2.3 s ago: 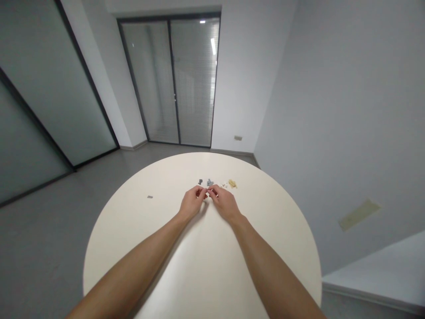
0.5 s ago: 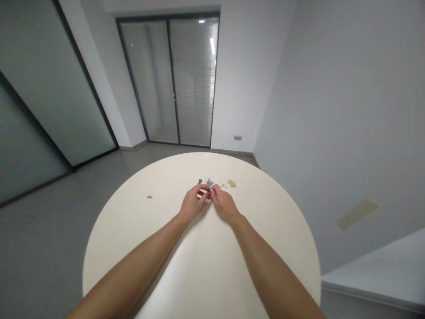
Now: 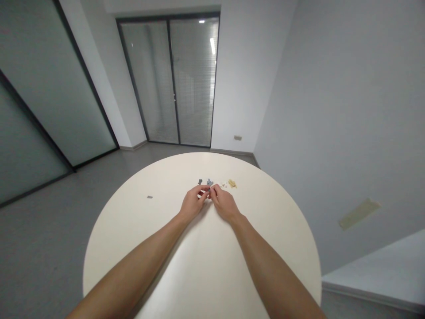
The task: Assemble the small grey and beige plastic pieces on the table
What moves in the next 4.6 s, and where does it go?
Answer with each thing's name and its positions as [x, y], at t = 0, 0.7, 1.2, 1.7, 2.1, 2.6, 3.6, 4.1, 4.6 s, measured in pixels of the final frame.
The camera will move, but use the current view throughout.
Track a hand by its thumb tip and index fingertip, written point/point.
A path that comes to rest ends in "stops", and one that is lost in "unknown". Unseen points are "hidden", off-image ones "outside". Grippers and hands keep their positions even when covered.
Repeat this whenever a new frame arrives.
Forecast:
small dark grey plastic piece: [209, 190] [209, 190] [208, 190] [208, 191] [208, 191] [201, 190] [198, 186] stops
left hand: [208, 192]/[211, 189] [208, 191]/[210, 190] [208, 191]/[209, 190] [207, 193]/[208, 191] [207, 193]/[208, 190] [201, 191]/[201, 189] [197, 192]/[198, 187] [197, 192]/[200, 185] [197, 190]/[199, 183]

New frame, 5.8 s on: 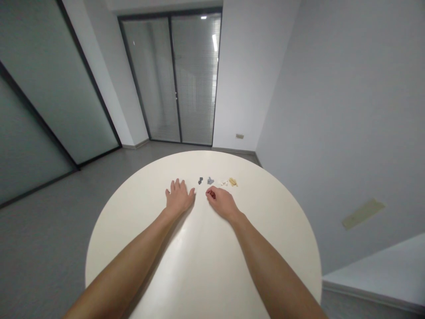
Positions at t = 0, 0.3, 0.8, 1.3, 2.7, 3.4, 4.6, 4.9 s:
small flat light grey plastic piece: [151, 194] [151, 194] [151, 194] [203, 194] [206, 189] stops
left hand: [192, 190]/[184, 182] [203, 194]/[206, 183] [195, 194]/[200, 183] [202, 195]/[204, 187] [202, 190]/[204, 188] [202, 190]/[205, 188] [205, 192]/[207, 192] [205, 193]/[207, 193]

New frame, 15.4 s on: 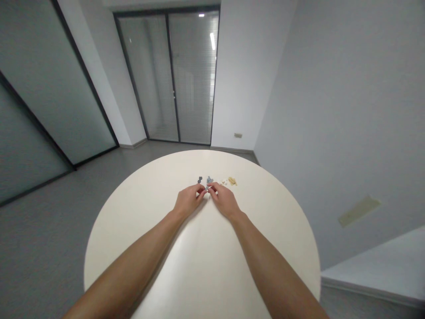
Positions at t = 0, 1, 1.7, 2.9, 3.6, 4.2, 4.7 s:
small flat light grey plastic piece: [207, 189] [206, 189] [207, 188] [212, 179] stops
left hand: [205, 192]/[206, 192] [204, 192]/[205, 192] [203, 192]/[205, 190] [207, 197]/[208, 197] [207, 197]/[208, 197] [208, 201]/[211, 195] [210, 202]/[212, 194]
right hand: [210, 189]/[207, 186] [209, 190]/[209, 190] [209, 190]/[208, 187] [214, 177]/[214, 177] [217, 180]/[214, 179] [213, 199]/[214, 189] unknown

